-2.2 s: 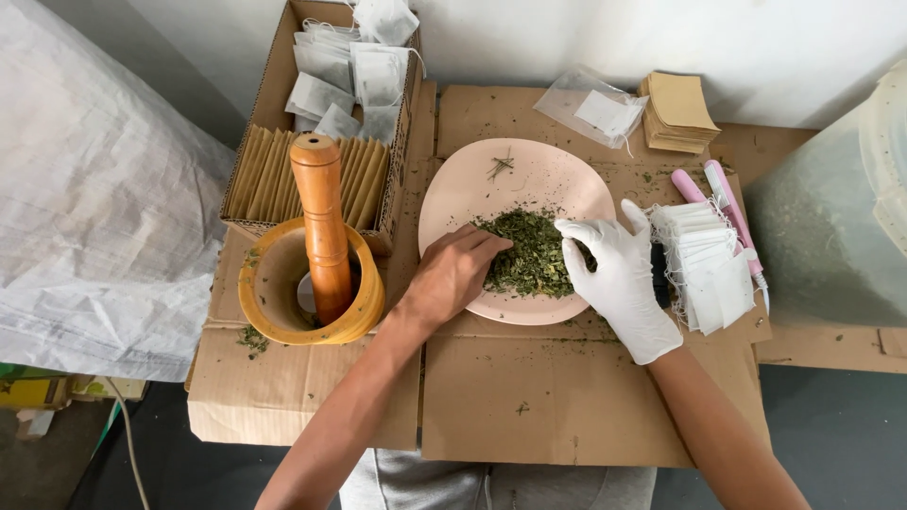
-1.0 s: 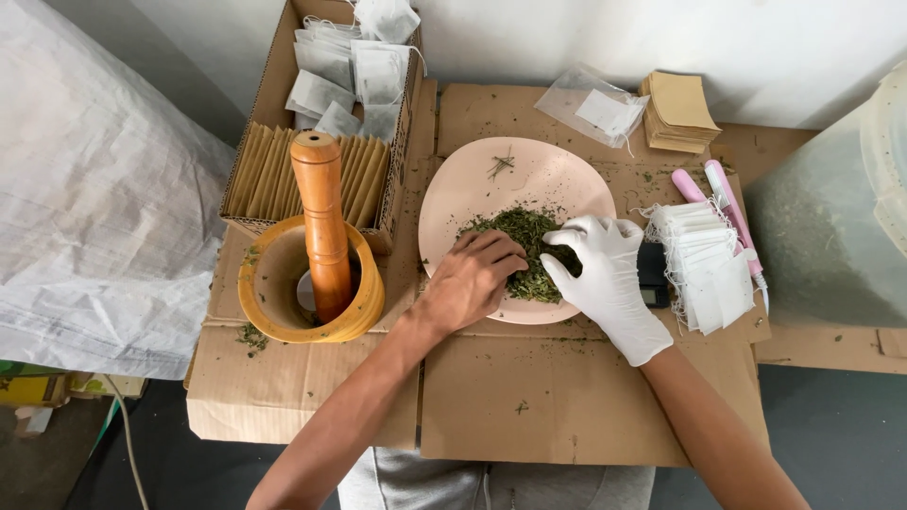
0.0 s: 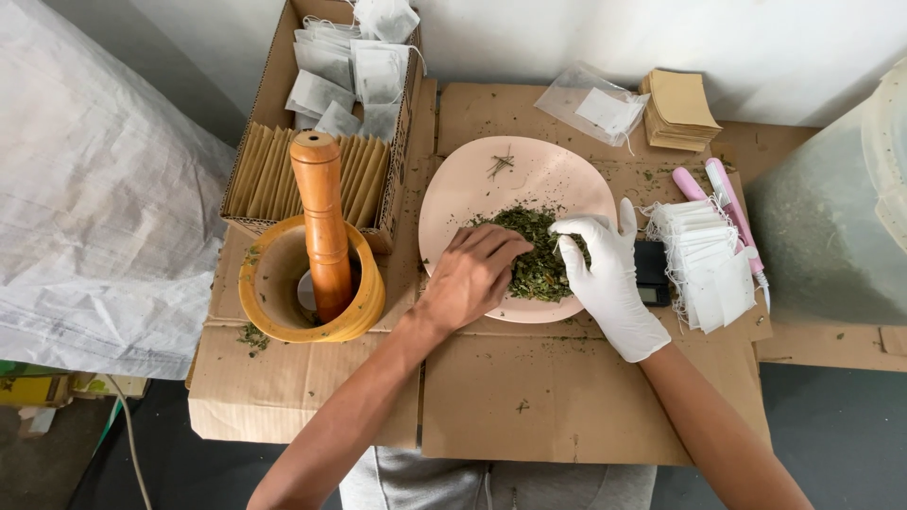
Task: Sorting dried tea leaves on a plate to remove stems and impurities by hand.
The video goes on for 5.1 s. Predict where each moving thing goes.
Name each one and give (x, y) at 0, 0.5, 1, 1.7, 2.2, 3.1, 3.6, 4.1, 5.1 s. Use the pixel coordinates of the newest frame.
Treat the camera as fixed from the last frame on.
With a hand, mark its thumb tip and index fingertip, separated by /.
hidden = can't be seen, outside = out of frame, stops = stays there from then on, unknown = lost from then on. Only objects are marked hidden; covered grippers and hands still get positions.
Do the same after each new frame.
thin tea stem: hidden (538, 250) (532, 244) (532, 239) (526, 235) (505, 161) hidden hidden hidden
left hand: (503, 262)/(528, 256) (531, 259)/(536, 249) (521, 248)/(525, 244) (519, 247)/(525, 247) (519, 244)/(522, 246) (487, 181)/(503, 177) (495, 205)/(507, 195) (507, 239)/(513, 228) (544, 254)/(537, 245)
right hand: (563, 234)/(554, 226) (544, 239)/(546, 230) (541, 243)/(548, 231) (546, 240)/(548, 228) (538, 249)/(539, 233) (543, 245)/(542, 235) (549, 240)/(543, 231) (570, 241)/(555, 238) (542, 248)/(550, 244)

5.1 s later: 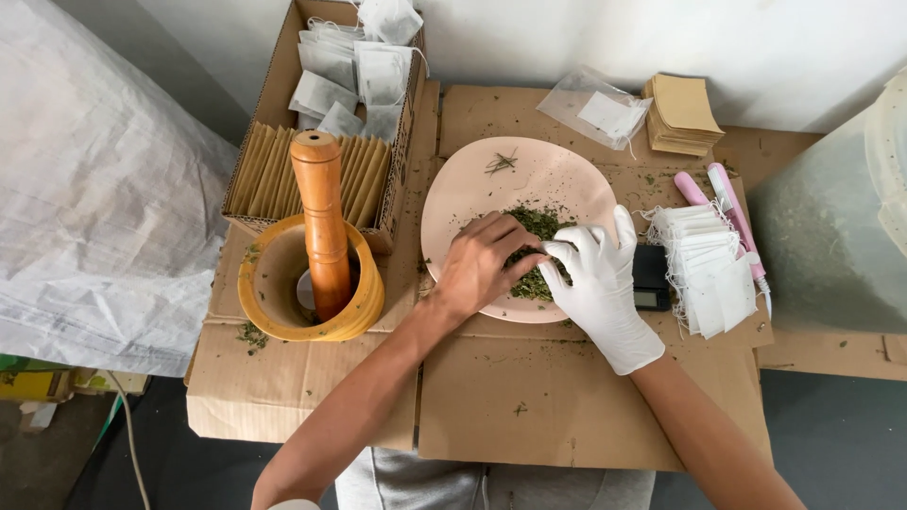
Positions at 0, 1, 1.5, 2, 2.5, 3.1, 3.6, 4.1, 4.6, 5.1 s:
thin tea stem: (546, 255) (523, 220) (502, 146) hidden hidden hidden hidden hidden hidden hidden
thin tea stem: hidden hidden hidden hidden hidden hidden (541, 262) (538, 257) (521, 240) (504, 153)
left hand: (544, 257)/(536, 248) (522, 223)/(521, 224) (497, 149)/(494, 155) (516, 246)/(515, 223) (516, 274)/(517, 245) (522, 275)/(520, 250) (535, 271)/(530, 257) (530, 266)/(527, 261) (517, 246)/(519, 247) (497, 156)/(492, 161)
right hand: (542, 251)/(549, 247) (535, 248)/(548, 246) (539, 246)/(551, 246) (532, 257)/(549, 233) (581, 229)/(577, 218) (544, 248)/(552, 233) (543, 250)/(553, 232) (546, 250)/(554, 231) (574, 233)/(566, 223) (568, 237)/(562, 225)

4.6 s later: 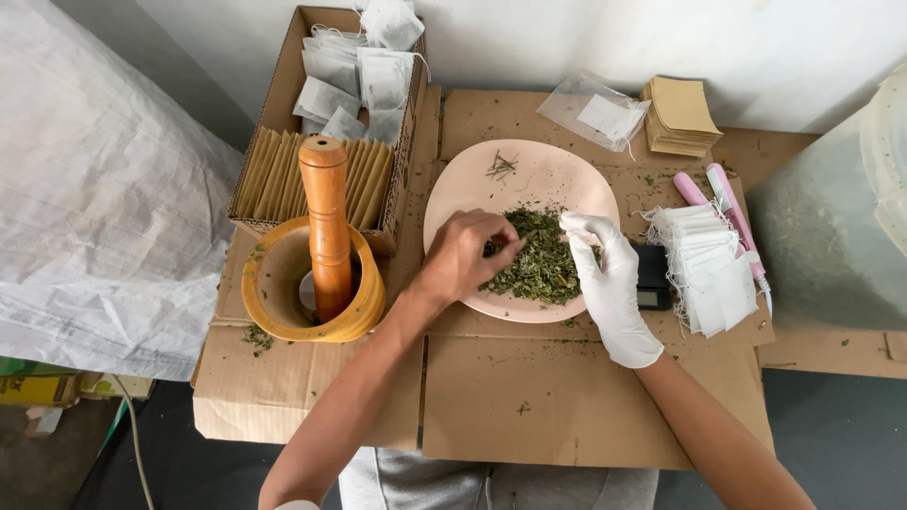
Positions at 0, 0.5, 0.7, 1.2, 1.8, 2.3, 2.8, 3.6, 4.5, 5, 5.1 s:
thin tea stem: (522, 241) (504, 155) hidden hidden hidden hidden hidden hidden hidden hidden hidden
thin tea stem: hidden hidden hidden hidden (538, 252) (544, 248) (542, 251) (503, 164) hidden hidden hidden
left hand: (517, 247)/(520, 249) (497, 159)/(492, 163) (509, 164)/(503, 152) (532, 271)/(538, 251) (522, 259)/(527, 254) (531, 255)/(539, 241) (530, 256)/(537, 251) (505, 174)/(507, 177) (518, 268)/(519, 248) (500, 256)/(511, 245) (492, 254)/(498, 245)
right hand: (574, 234)/(565, 224) (567, 238)/(561, 226) (572, 233)/(568, 229) (571, 233)/(572, 226) (548, 245)/(553, 245) (547, 247)/(554, 244) (548, 247)/(549, 242) (562, 235)/(562, 225) (530, 270)/(539, 248) (558, 241)/(546, 227) (557, 244)/(544, 227)

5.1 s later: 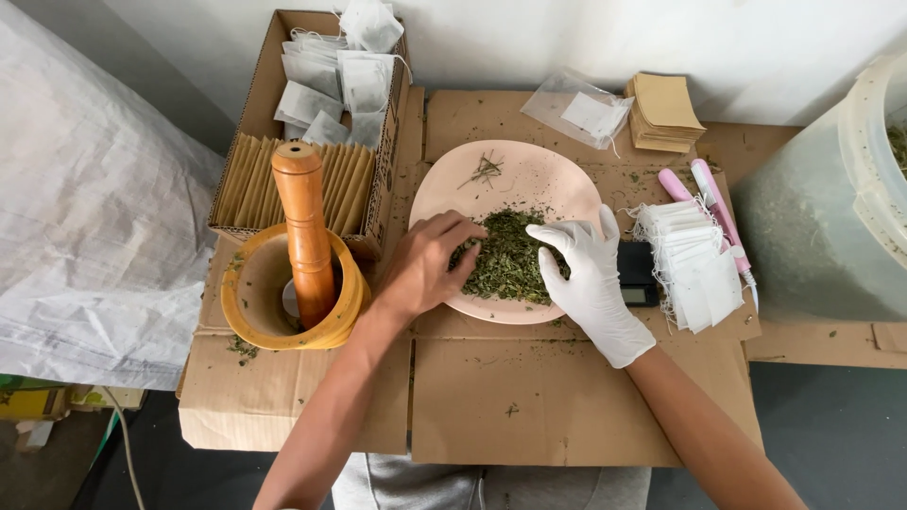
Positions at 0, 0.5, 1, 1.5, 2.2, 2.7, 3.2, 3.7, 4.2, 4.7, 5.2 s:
left hand: (476, 256)/(482, 247) (478, 276)/(474, 270) (503, 277)/(506, 270) (499, 268)/(506, 264) (479, 254)/(494, 243) (485, 262)/(498, 250) (484, 261)/(496, 246) (492, 270)/(500, 252) (512, 267)/(513, 253) (515, 264)/(515, 254) (504, 255)/(502, 252)
right hand: (542, 245)/(527, 227) (540, 245)/(525, 231) (518, 264)/(514, 263) (524, 259)/(518, 260) (532, 251)/(522, 243) (513, 262)/(512, 258) (528, 256)/(528, 237) (527, 248)/(527, 243) (535, 241)/(531, 235) (533, 247)/(527, 241) (518, 265)/(524, 243)

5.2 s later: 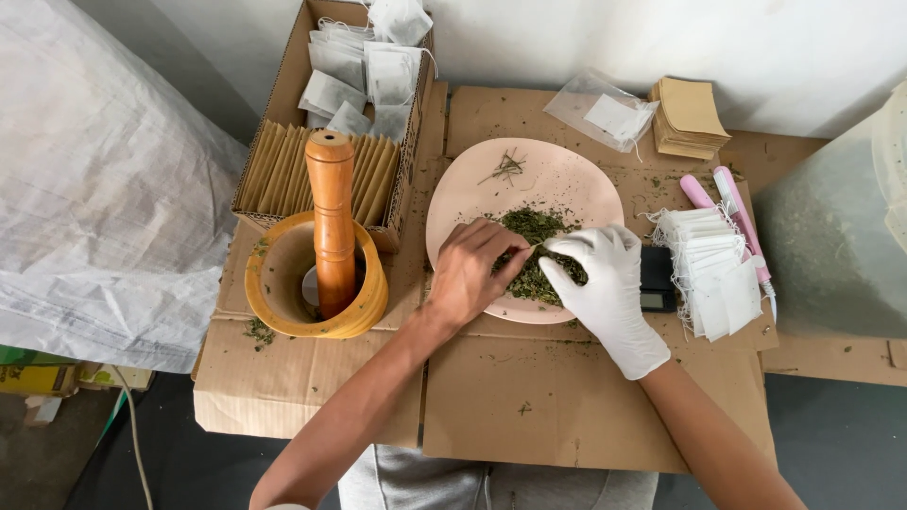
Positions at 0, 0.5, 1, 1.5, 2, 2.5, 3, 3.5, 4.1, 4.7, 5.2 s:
thin tea stem: (536, 246) (537, 249) (542, 253) (542, 254) (542, 254) (535, 242) (505, 165) hidden hidden hidden hidden
left hand: (525, 254)/(523, 251) (523, 255)/(522, 252) (529, 261)/(528, 258) (532, 262)/(533, 260) (533, 261)/(533, 260) (525, 249)/(527, 250) (499, 171)/(496, 176) (514, 236)/(515, 227) (525, 271)/(529, 251) (531, 269)/(534, 263) (521, 258)/(519, 259)
right hand: (537, 265)/(545, 243) (542, 252)/(551, 244) (567, 242)/(560, 223) (552, 247)/(549, 257) (542, 259)/(545, 255) (571, 242)/(555, 235) (554, 251)/(549, 248) (535, 262)/(539, 238) (543, 253)/(542, 246) (537, 262)/(538, 241) (542, 256)/(541, 239)

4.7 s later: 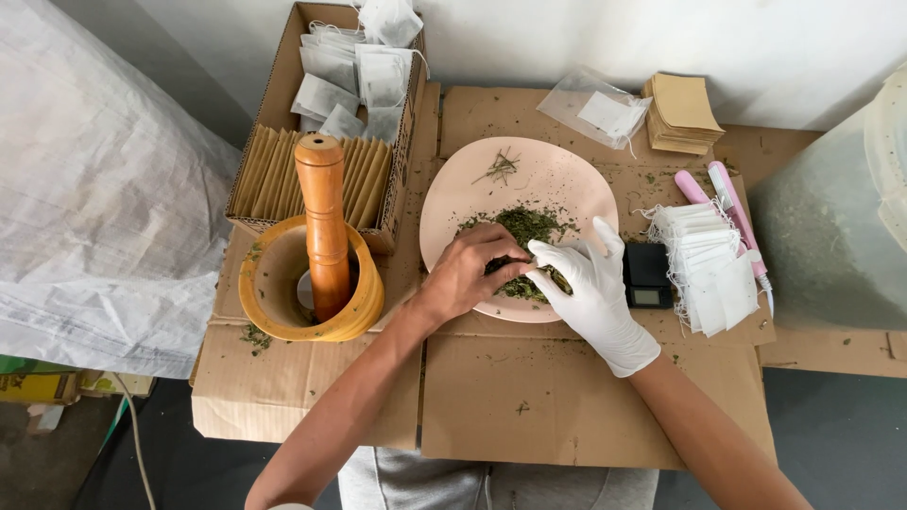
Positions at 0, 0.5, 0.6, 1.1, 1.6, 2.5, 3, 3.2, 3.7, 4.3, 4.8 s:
thin tea stem: (537, 264) (533, 258) (533, 256) (538, 258) (537, 259) (510, 172) (508, 160) hidden hidden hidden hidden
left hand: (526, 268)/(528, 261) (516, 257)/(514, 258) (514, 256)/(513, 256) (525, 264)/(526, 254) (530, 263)/(526, 265) (508, 180)/(506, 183) (502, 168)/(502, 164) (498, 226)/(492, 224) (507, 268)/(515, 252) (495, 259)/(522, 252) (461, 257)/(470, 245)
right hand: (532, 260)/(531, 240) (537, 255)/(535, 237) (536, 255)/(534, 240) (541, 252)/(544, 234) (538, 259)/(539, 236) (546, 247)/(553, 222) (549, 246)/(553, 225) (530, 260)/(538, 238) (540, 253)/(538, 248) (524, 264)/(527, 234) (544, 247)/(537, 248)

